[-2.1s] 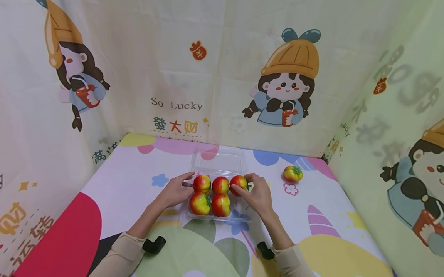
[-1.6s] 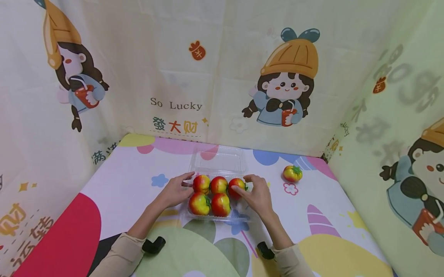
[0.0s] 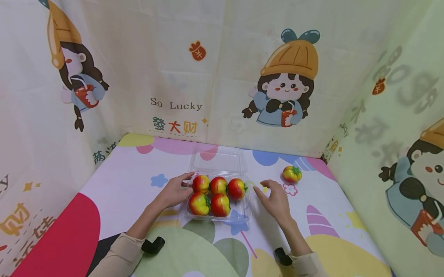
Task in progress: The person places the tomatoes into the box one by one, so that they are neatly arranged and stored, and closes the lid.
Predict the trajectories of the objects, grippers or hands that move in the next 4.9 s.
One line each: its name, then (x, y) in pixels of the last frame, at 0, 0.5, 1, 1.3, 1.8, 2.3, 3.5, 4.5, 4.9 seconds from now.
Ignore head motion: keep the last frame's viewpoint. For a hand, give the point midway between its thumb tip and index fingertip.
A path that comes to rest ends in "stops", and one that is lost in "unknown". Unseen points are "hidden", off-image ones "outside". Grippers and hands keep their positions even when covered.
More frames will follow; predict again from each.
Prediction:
right hand: (258, 189) (267, 187) (272, 185) (275, 184) (279, 181) (283, 179) (288, 173) stops

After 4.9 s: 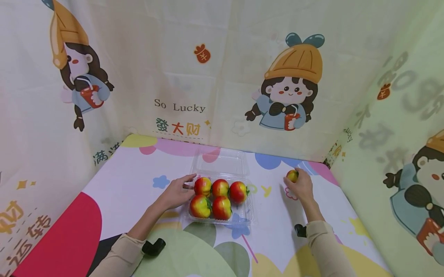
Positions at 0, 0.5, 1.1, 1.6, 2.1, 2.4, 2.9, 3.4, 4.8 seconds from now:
red and yellow tomato: (293, 177) (297, 177) (297, 178) (297, 178) (297, 178) (295, 179) (290, 180) (287, 181) (274, 186)
right hand: (293, 175) (296, 177) (297, 179) (298, 179) (298, 179) (296, 180) (292, 181) (288, 183) (275, 188)

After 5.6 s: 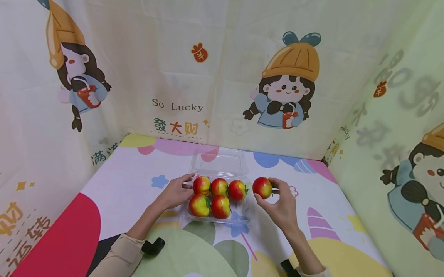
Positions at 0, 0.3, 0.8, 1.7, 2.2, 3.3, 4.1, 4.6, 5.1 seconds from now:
red and yellow tomato: (262, 188) (258, 190) (251, 194) (242, 203) stops
left hand: (194, 184) (194, 184) (194, 184) (194, 184) (194, 184) (189, 176) (189, 166) (191, 161) (193, 159)
right hand: (263, 190) (258, 192) (249, 196) (239, 204) (237, 208) (249, 184) (248, 168) stops

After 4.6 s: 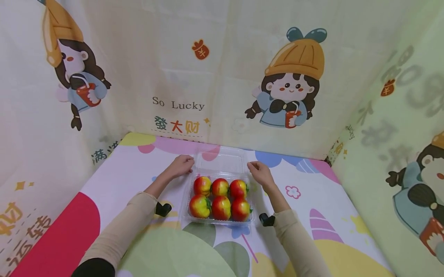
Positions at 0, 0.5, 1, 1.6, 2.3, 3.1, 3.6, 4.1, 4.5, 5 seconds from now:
left hand: (192, 161) (193, 159) (197, 151) (197, 146) (193, 153) (190, 166) (189, 177) (187, 188) (188, 194) (187, 208)
right hand: (248, 165) (249, 165) (254, 158) (257, 156) (266, 162) (265, 176) (262, 187) (259, 197) (257, 202) (255, 213)

